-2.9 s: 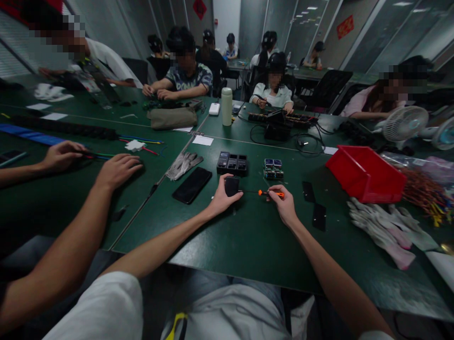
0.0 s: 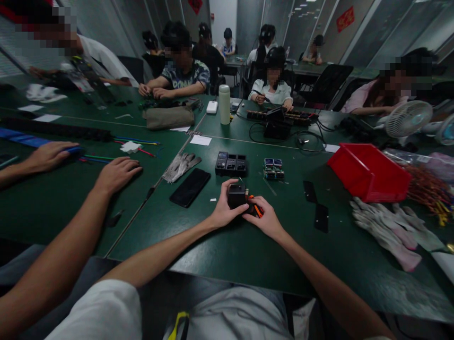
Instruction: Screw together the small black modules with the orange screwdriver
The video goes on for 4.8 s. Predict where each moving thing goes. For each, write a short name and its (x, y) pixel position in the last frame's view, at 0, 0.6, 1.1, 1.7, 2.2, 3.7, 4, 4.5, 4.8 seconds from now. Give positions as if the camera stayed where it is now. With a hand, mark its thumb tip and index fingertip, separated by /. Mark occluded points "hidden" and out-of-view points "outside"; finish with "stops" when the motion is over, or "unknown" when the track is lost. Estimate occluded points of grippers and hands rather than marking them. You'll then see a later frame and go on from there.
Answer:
orange screwdriver: (252, 200) (256, 193) (263, 196) (261, 200) (263, 200) (264, 199) stops
small black module: (237, 196) (239, 206) (231, 192) (233, 194) stops
left hand: (248, 206)/(237, 182) (242, 200)/(250, 197) (239, 192)/(232, 179) (241, 196)/(236, 180) (243, 197)/(238, 181) stops
right hand: (244, 216)/(245, 202) (254, 208)/(249, 195) (266, 198)/(264, 196) (265, 199)/(261, 202) (265, 199)/(262, 203) (268, 198)/(264, 204) (267, 203)/(263, 198) (275, 191)/(270, 202) (271, 196)/(268, 199)

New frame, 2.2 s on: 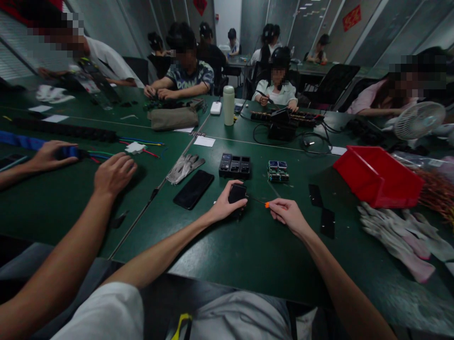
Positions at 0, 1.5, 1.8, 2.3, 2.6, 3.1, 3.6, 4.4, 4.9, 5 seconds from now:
left hand: (248, 202)/(243, 184) (247, 201)/(241, 187) (246, 201)/(243, 188) (246, 199)/(242, 185) (246, 198)/(243, 187) (245, 198)/(246, 188) (245, 197)/(245, 188) (242, 193)/(246, 187) stops
right hand: (270, 204)/(267, 208) (273, 203)/(269, 208) (273, 208)/(268, 203) (280, 196)/(276, 206) (277, 201)/(274, 203) (283, 196)/(275, 194) (275, 202)/(273, 198) (275, 202)/(278, 197) stops

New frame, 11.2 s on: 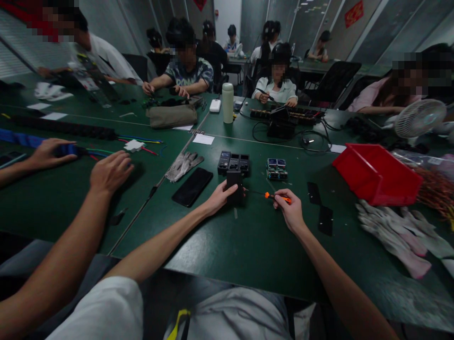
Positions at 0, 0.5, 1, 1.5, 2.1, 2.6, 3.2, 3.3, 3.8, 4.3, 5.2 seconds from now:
left hand: (237, 185)/(241, 185) (239, 188)/(241, 185) (240, 188)/(240, 184) (240, 189)/(239, 184) (241, 193)/(238, 182) (242, 196)/(236, 174) stops

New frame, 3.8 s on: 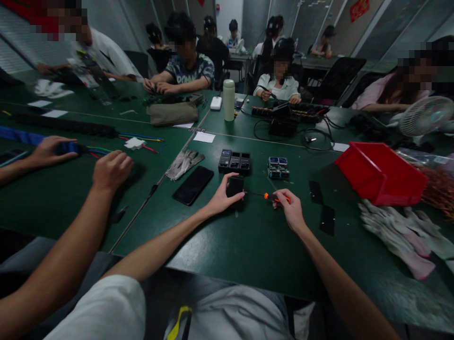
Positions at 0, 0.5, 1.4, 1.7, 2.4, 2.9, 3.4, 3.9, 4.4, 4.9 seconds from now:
small black module: (236, 189) (235, 189) (236, 188) (236, 188) (236, 188) (236, 188) (233, 186) (239, 195) (240, 197) (232, 186)
left hand: (244, 195)/(238, 176) (244, 195)/(238, 175) (244, 195)/(239, 175) (244, 196)/(239, 176) (244, 195)/(239, 175) (245, 195)/(239, 174) (241, 190)/(235, 175) (241, 188)/(241, 184) (244, 192)/(243, 187) (239, 188)/(233, 175)
right hand: (278, 195)/(275, 195) (276, 196)/(278, 190) (278, 194)/(277, 193) (277, 195)/(277, 192) (278, 195)/(278, 192) (278, 196)/(281, 190) (277, 196)/(280, 192) (256, 208)/(253, 200) (255, 211)/(252, 203) (264, 205)/(262, 197)

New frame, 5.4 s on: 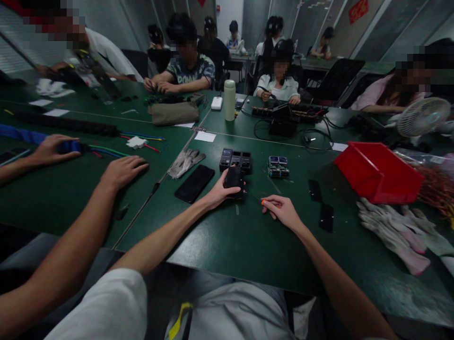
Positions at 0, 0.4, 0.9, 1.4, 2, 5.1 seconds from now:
orange screwdriver: (263, 201) (264, 202) (265, 202) (268, 196) (269, 193) (268, 191)
small black module: (235, 183) (235, 182) (236, 182) (235, 182) (235, 181) (221, 160)
left hand: (241, 189)/(235, 167) (242, 192)/(237, 167) (242, 194)/(238, 168) (242, 194)/(236, 168) (242, 192)/(235, 167) (234, 151)/(230, 146)
right hand: (266, 202)/(261, 202) (267, 202)/(262, 203) (265, 207)/(264, 202) (277, 193)/(276, 195) (276, 194)/(279, 190) (275, 194)/(277, 191)

